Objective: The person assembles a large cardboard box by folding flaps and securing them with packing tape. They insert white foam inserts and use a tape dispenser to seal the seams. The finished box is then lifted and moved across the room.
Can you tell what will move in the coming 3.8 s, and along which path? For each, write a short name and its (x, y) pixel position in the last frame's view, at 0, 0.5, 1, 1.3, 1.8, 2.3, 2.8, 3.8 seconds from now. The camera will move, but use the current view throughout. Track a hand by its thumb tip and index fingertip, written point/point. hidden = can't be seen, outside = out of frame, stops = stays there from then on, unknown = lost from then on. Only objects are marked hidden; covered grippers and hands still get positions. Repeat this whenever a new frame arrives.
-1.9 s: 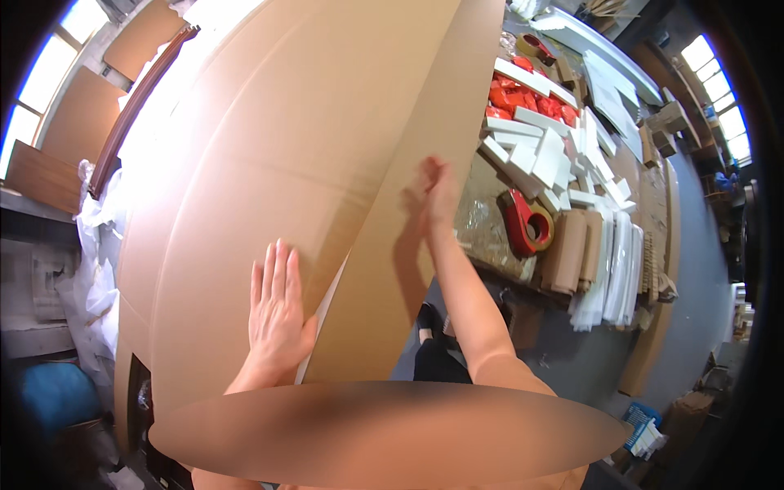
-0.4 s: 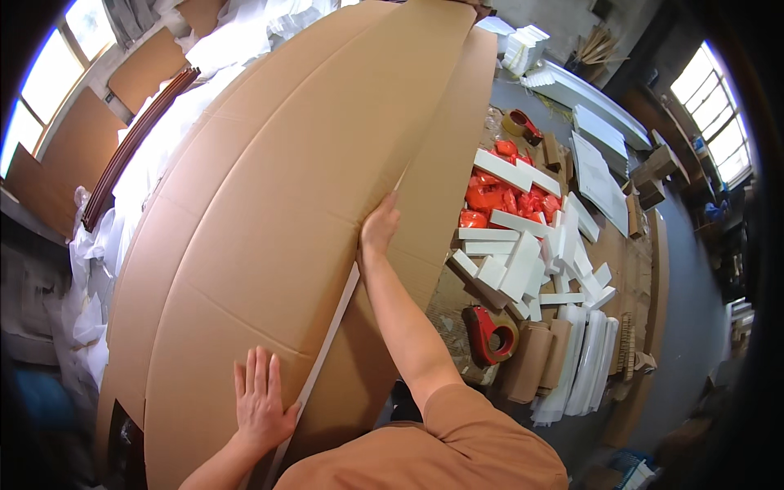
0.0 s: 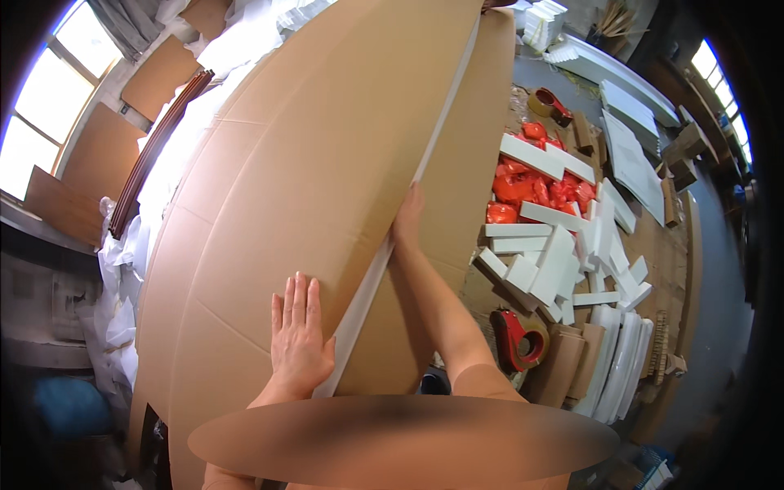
long brown cardboard box: (318, 202) (320, 198) (324, 197) (326, 195) (327, 195) (326, 193) (330, 188) (324, 210)
right hand: (406, 187)/(411, 181) (407, 174)/(407, 170) (408, 177)/(411, 173) (408, 176)/(411, 172) (406, 176)/(409, 170) (403, 180)/(409, 171) (434, 129)/(439, 130) (365, 275)/(380, 254)

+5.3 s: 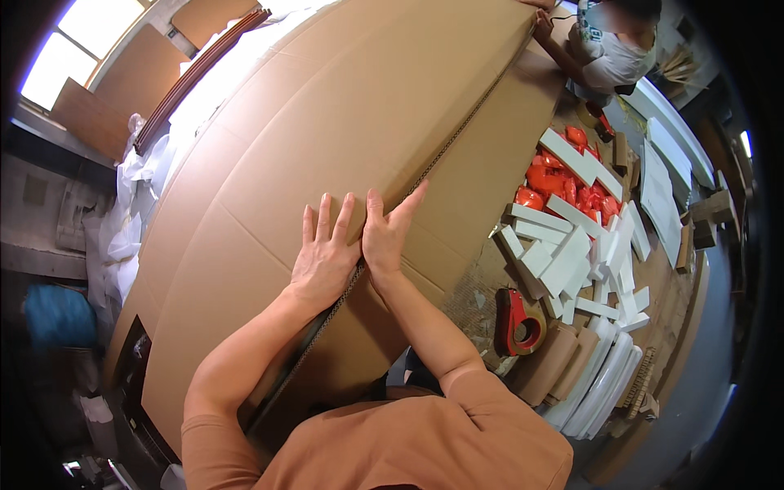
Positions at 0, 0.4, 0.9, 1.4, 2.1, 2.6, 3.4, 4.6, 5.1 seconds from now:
long brown cardboard box: (343, 165) (351, 158) (354, 151) (354, 141) (351, 158) (336, 175) (339, 159) (363, 128) (367, 151)
left hand: (348, 259)/(365, 231) (346, 265)/(363, 234) (368, 266)/(375, 234) (359, 267)/(374, 232) (357, 253)/(374, 224) (228, 166)/(219, 172) (369, 229)/(367, 170) (404, 183)/(404, 133) (404, 177)/(407, 145)
right hand: (372, 192)/(422, 184) (366, 194)/(420, 182) (373, 180)/(432, 172) (431, 105)/(476, 104) (432, 111)/(473, 112) (422, 109)/(460, 110) (444, 119)/(477, 118) (451, 103)/(475, 108) (405, 90)/(424, 55)

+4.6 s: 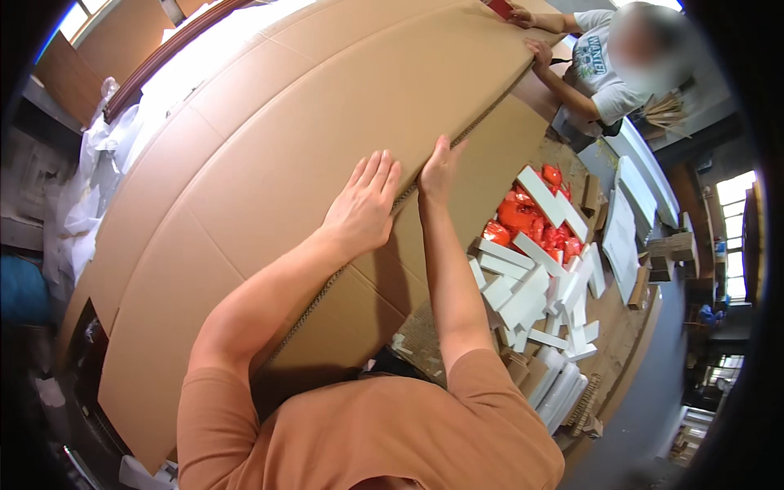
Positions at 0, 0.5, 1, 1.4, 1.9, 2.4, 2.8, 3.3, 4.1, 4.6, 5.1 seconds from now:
long brown cardboard box: (349, 147) (350, 176) (325, 216) (335, 180) (320, 182) (356, 182) (365, 174) (305, 265) (183, 386) (182, 370) (197, 377)
red tape dispenser with tape roll: (479, 356) (479, 356) (472, 348) (479, 316) (438, 206) (439, 275) (496, 336) (396, 329) (218, 306) (218, 306) (281, 214)
left hand: (384, 214)/(394, 163) (386, 209)/(394, 177) (388, 204)/(387, 185) (392, 208)/(388, 185) (384, 203)/(391, 180) (387, 207)/(416, 185) (397, 243)/(417, 219) (260, 305)/(241, 257) (237, 394)/(218, 369) (239, 381)/(223, 369) (246, 381)/(231, 378)
right hand: (444, 136)/(464, 141) (400, 115)/(428, 81) (452, 361)/(488, 331) (485, 302)/(486, 272) (429, 174)/(421, 157) (407, 263)/(419, 254) (485, 332)/(493, 296) (395, 318)/(417, 254) (218, 372)/(216, 355) (138, 324)/(180, 350) (280, 255)/(246, 203)

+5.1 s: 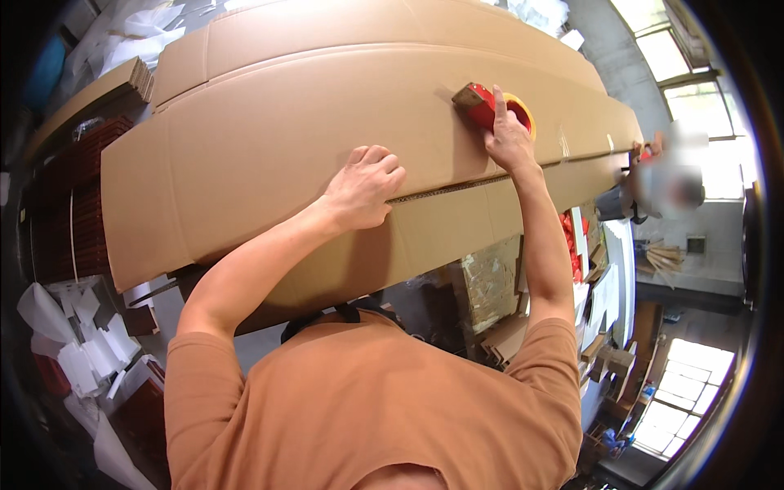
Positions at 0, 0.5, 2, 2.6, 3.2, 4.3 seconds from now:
long brown cardboard box: (490, 141) (477, 132) (339, 215) (261, 180) (201, 130) (210, 151)
red tape dispenser with tape roll: (496, 113) (452, 176) (361, 320) (235, 195) (264, 177) (264, 177)
left hand: (385, 203)/(389, 188) (393, 196)/(401, 181) (244, 194)/(256, 163) (145, 225)/(144, 214) (185, 265)/(197, 258) (184, 214)/(202, 215)
right hand: (486, 132)/(496, 90) (424, 140)/(431, 141) (345, 319)/(384, 283) (232, 215)/(226, 156) (158, 312)/(161, 317) (165, 250)/(185, 278)

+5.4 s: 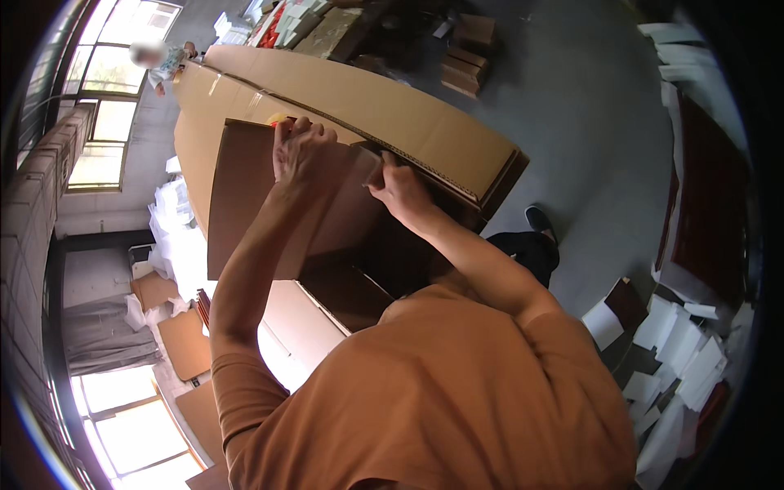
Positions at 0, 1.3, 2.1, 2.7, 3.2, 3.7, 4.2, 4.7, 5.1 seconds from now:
long brown cardboard box: (251, 110) (245, 134) (252, 123) (240, 150) (238, 165) (248, 145) (253, 140) (247, 149) (250, 154)
left hand: (348, 153)/(333, 148) (400, 184)/(398, 159) (367, 252)/(358, 234) (347, 338)/(360, 328) (320, 287)/(330, 273) (360, 229)/(370, 219) (356, 232)/(367, 219) (362, 226)/(371, 218) (354, 234)/(364, 222)
right hand: (373, 184)/(381, 164) (419, 182)/(403, 175) (430, 169)/(434, 182) (391, 184)/(384, 194) (418, 197)/(402, 169) (404, 141)/(423, 133) (360, 81)/(381, 105) (333, 92)/(366, 112) (386, 103)/(403, 124)

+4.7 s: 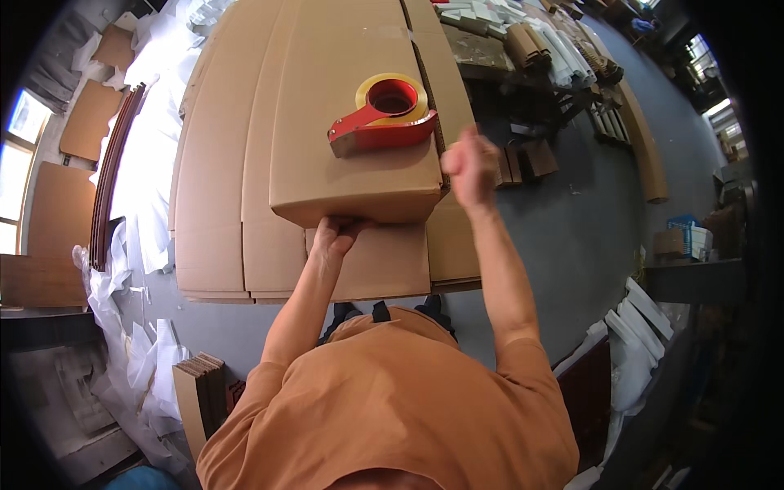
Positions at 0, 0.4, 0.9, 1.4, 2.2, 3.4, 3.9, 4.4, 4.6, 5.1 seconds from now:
long brown cardboard box: (349, 55) (344, 61) (341, 67) (341, 60) (332, 72) (334, 79) (319, 68) (321, 74) (340, 65) (349, 63)
red tape dispenser with tape roll: (385, 115) (385, 115) (385, 115) (385, 115) (385, 115) (381, 124) (406, 208) (391, 295) (387, 278) (512, 254)
left hand: (342, 202)/(351, 201) (331, 201)/(343, 198) (338, 201)/(347, 199) (340, 192)/(352, 189) (335, 195)/(346, 192) (343, 223)/(346, 194) (348, 207)/(354, 192) (357, 215)/(372, 181) (364, 226)/(401, 220) (400, 204)/(379, 151)
right hand: (474, 127)/(469, 163) (468, 157)/(460, 182) (421, 270)/(433, 258) (435, 209)/(445, 228) (416, 263)/(427, 253) (411, 134)/(384, 83) (386, 156)/(395, 150) (370, 290)/(390, 257) (362, 276)/(388, 252) (510, 267)/(505, 221)

